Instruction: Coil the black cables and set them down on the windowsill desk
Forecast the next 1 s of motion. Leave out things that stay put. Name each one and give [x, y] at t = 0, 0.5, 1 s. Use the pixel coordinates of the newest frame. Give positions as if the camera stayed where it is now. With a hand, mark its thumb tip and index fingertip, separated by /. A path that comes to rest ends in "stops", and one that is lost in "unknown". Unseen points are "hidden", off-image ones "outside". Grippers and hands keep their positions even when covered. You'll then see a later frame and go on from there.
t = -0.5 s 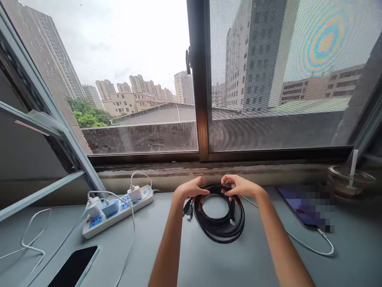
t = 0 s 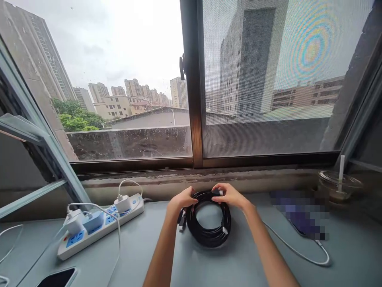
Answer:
left hand: [194, 204]/[196, 196] [201, 198]/[199, 194] [204, 203]/[199, 199]

